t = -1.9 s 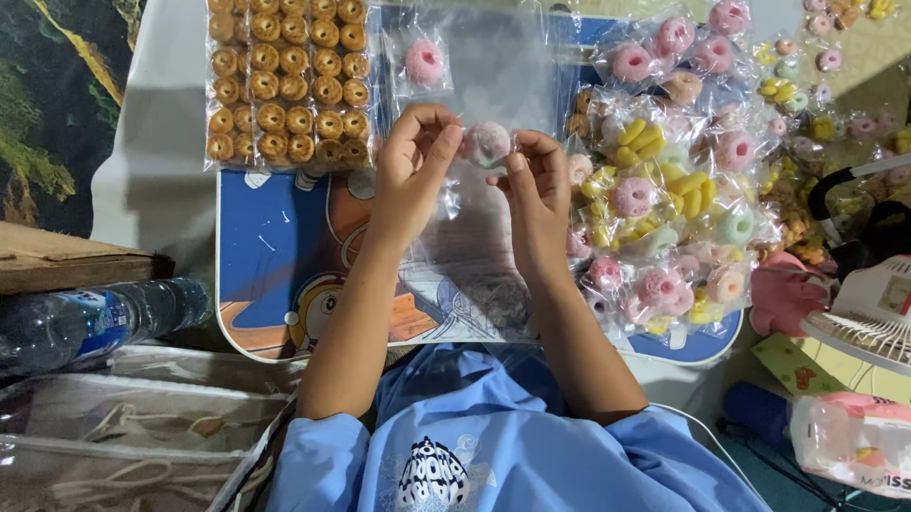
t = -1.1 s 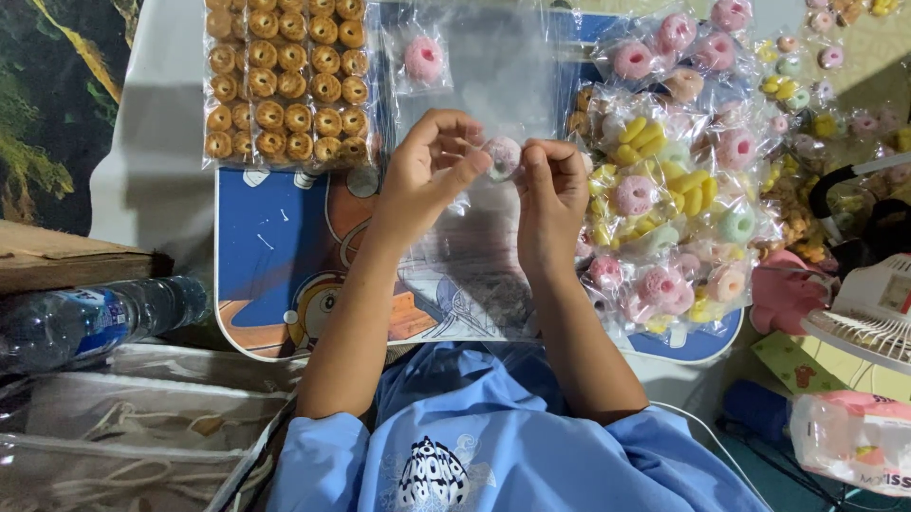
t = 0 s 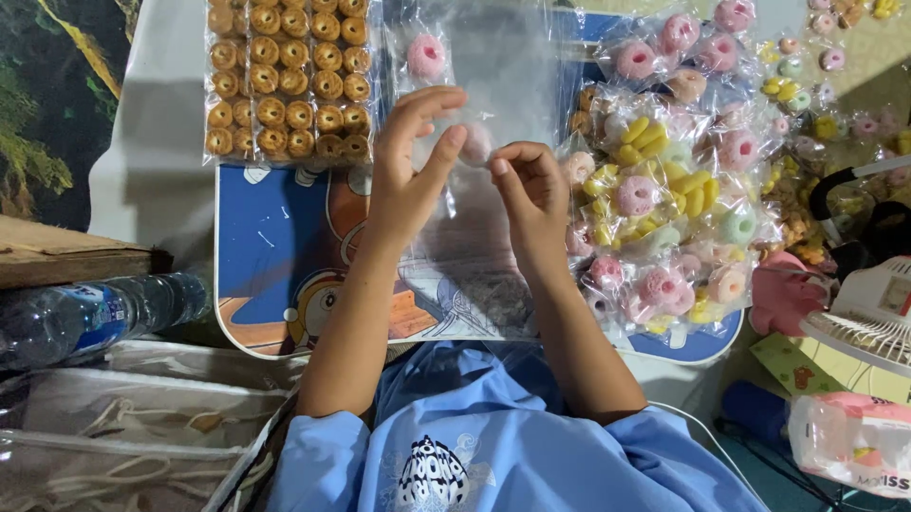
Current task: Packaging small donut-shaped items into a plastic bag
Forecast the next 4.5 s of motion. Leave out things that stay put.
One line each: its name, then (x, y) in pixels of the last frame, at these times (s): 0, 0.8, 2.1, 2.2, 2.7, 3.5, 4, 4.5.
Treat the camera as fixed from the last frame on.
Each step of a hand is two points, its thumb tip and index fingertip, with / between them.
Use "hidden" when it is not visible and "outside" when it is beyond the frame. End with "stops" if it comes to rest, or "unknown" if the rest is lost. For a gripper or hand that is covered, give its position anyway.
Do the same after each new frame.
wrapped pink-and-white donut candy: (475, 145) (468, 163) (495, 134) (493, 134) (487, 140) (490, 147) (493, 144) (492, 140)
left hand: (461, 129)/(468, 100) (458, 129)/(461, 125) (460, 127)/(457, 128) (457, 127)/(455, 128) (454, 128)/(454, 128) (485, 154)/(468, 124) (487, 153)/(475, 131) (484, 146)/(474, 131)
right hand: (495, 163)/(495, 158) (495, 161)/(492, 159) (484, 171)/(524, 126) (482, 173)/(522, 126) (493, 167)/(513, 129) (499, 164)/(514, 139) stops

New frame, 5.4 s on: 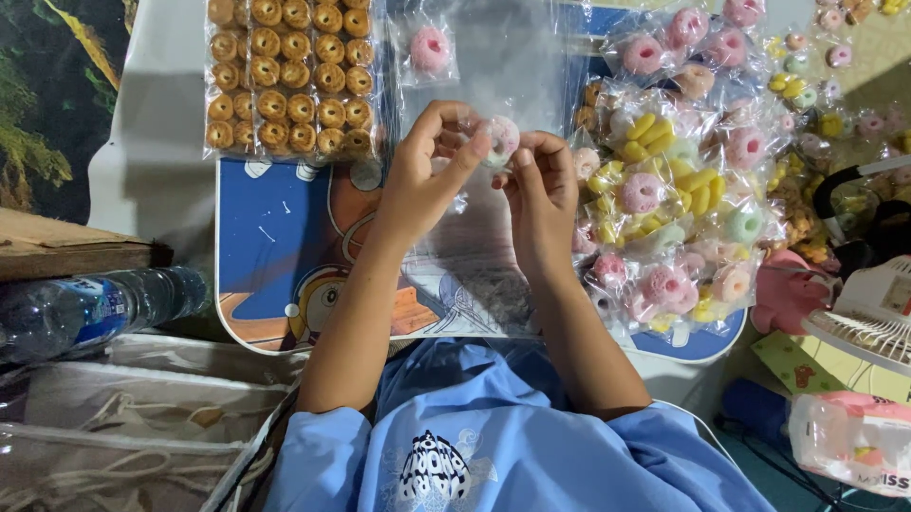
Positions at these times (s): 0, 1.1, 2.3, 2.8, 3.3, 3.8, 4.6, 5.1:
wrapped pink-and-white donut candy: (498, 139) (503, 154) (501, 167) (505, 168) (489, 174) (479, 167) (488, 148) (512, 135)
left hand: (483, 142)/(479, 125) (481, 135)/(476, 135) (479, 134)/(474, 137) (478, 135)/(476, 138) (494, 155)/(484, 120) (479, 141)/(470, 117) (477, 137)/(465, 108) (493, 153)/(483, 115)
right hand: (521, 152)/(522, 139) (540, 148)/(537, 149) (537, 147)/(537, 154) (541, 149)/(538, 154) (519, 158)/(518, 164) (510, 158)/(509, 161) (505, 161)/(514, 134) (523, 156)/(542, 132)

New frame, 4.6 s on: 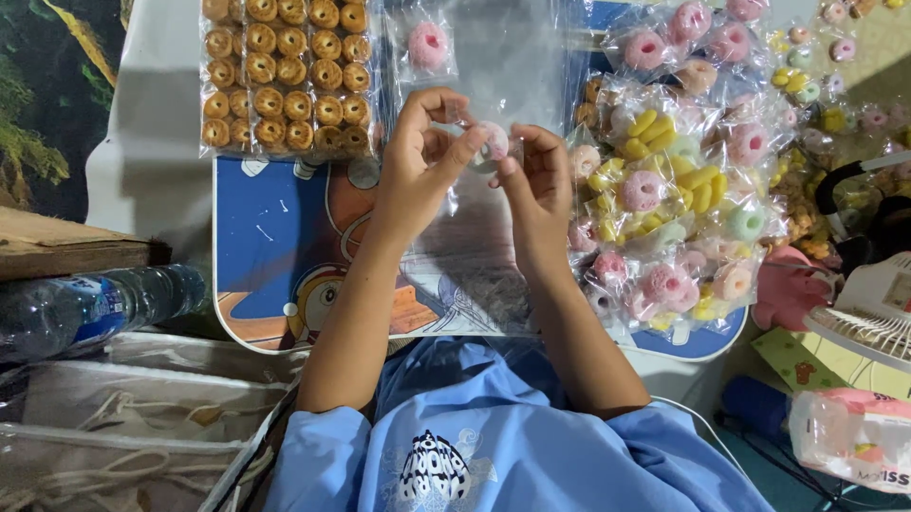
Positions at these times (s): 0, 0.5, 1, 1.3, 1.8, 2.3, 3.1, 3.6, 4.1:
wrapped pink-and-white donut candy: (488, 145) (512, 132) (506, 124) (506, 124) (498, 126) (492, 128) (511, 125) (510, 124) (515, 132)
left hand: (477, 135)/(465, 105) (493, 150)/(483, 112) (489, 141)/(478, 108) (487, 144)/(477, 107) (485, 145)/(478, 106) (479, 143)/(472, 110) (493, 150)/(484, 118) (492, 148)/(483, 114) (493, 152)/(488, 119)
right hand: (505, 159)/(514, 131) (524, 153)/(543, 128) (526, 154)/(549, 124) (524, 154)/(542, 128) (526, 153)/(536, 132) (518, 154)/(525, 140) (530, 154)/(552, 133) (531, 153)/(551, 135) (547, 153)/(540, 142)

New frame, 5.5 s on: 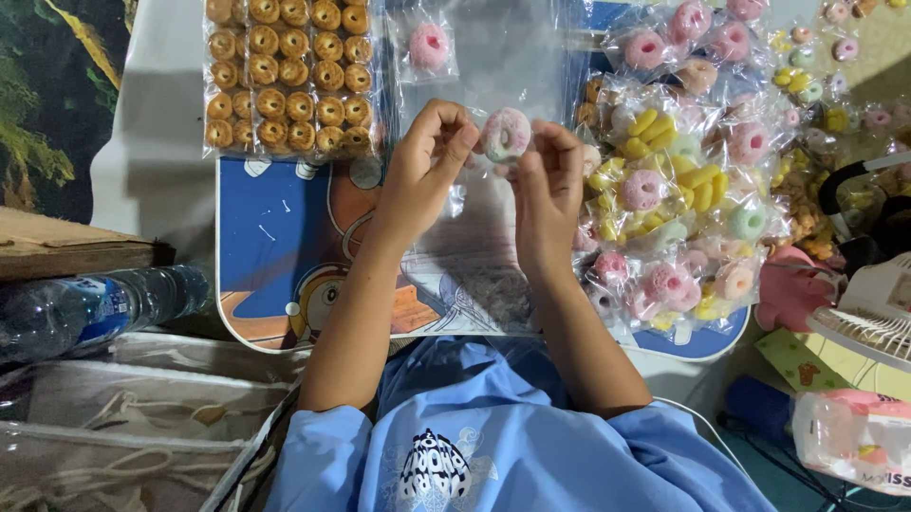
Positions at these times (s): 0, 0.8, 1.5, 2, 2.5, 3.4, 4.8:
wrapped pink-and-white donut candy: (505, 135) (598, 165) (488, 285) (480, 214) (482, 189) (497, 180) (465, 78)
left hand: (472, 129)/(474, 136) (476, 253)/(478, 205) (461, 204)/(461, 197) (468, 203)/(462, 203) (466, 202)/(474, 188) (475, 213)/(474, 217) (475, 227)/(471, 227)
right hand: (529, 147)/(537, 126) (599, 189)/(619, 158) (501, 292)/(502, 265) (494, 278)/(503, 225) (496, 320)/(490, 243) (467, 278)/(486, 235) (449, 149)/(459, 105)

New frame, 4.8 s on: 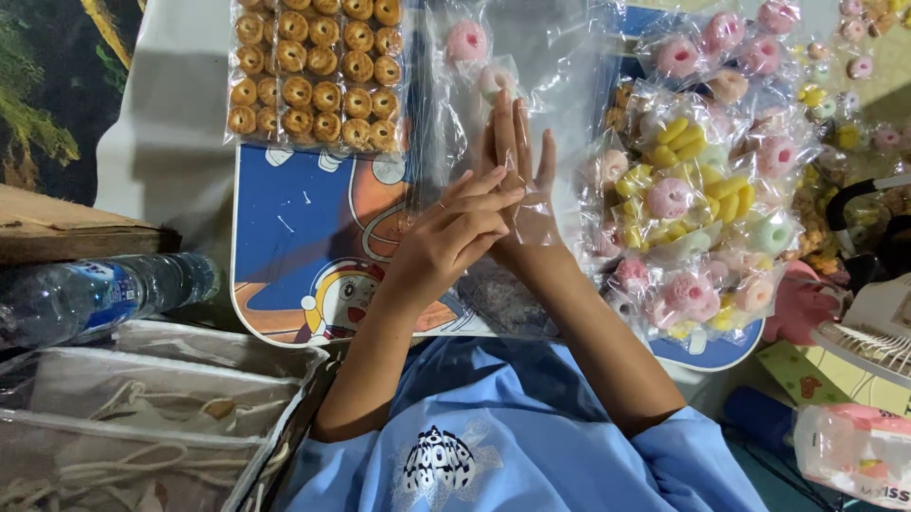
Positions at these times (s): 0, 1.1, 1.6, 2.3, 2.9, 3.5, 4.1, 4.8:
wrapped pink-and-white donut candy: (497, 81) (462, 54) (487, 54) (485, 72) (475, 80) (466, 76) (474, 74) (470, 70)
left hand: (505, 233)/(502, 233) (507, 232)/(500, 234) (510, 234)/(502, 237) (428, 88)/(421, 50) (437, 81)/(429, 47) (441, 77)/(434, 46) (438, 76)/(434, 46) (423, 73)/(421, 50)
right hand: (476, 151)/(489, 108) (440, 143)/(470, 72) (508, 129)/(478, 62) (472, 122)/(506, 56) (466, 126)/(496, 55) (458, 101)/(466, 53) (482, 181)/(480, 77) (472, 124)/(474, 63)

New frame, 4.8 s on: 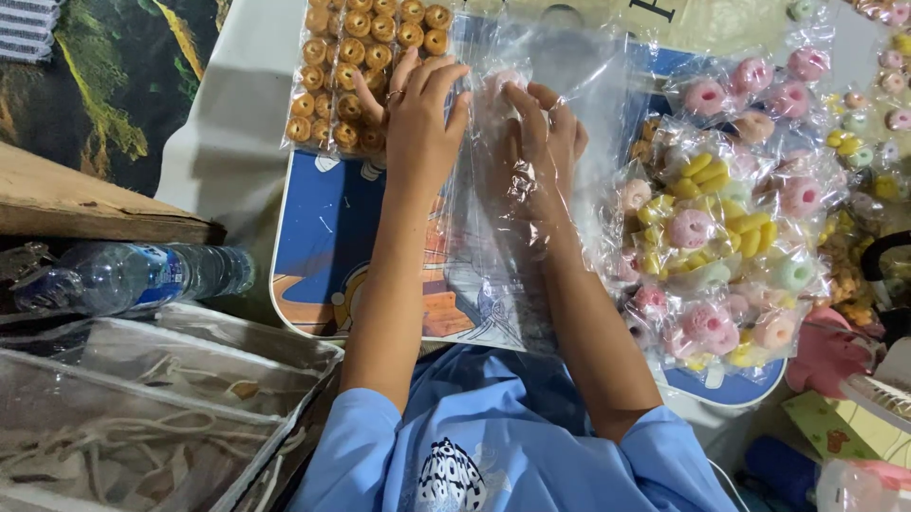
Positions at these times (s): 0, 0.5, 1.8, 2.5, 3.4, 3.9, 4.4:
left hand: (464, 92)/(464, 71) (507, 120)/(520, 89) (509, 119)/(524, 87) (444, 79)/(462, 54) (479, 105)/(503, 96) (476, 107)/(502, 94) (468, 108)/(501, 94)
right hand: (505, 139)/(511, 83) (497, 139)/(512, 90) (506, 129)/(514, 87) (511, 127)/(519, 83) (512, 122)/(511, 101) (519, 125)/(519, 99) (515, 143)/(543, 82)

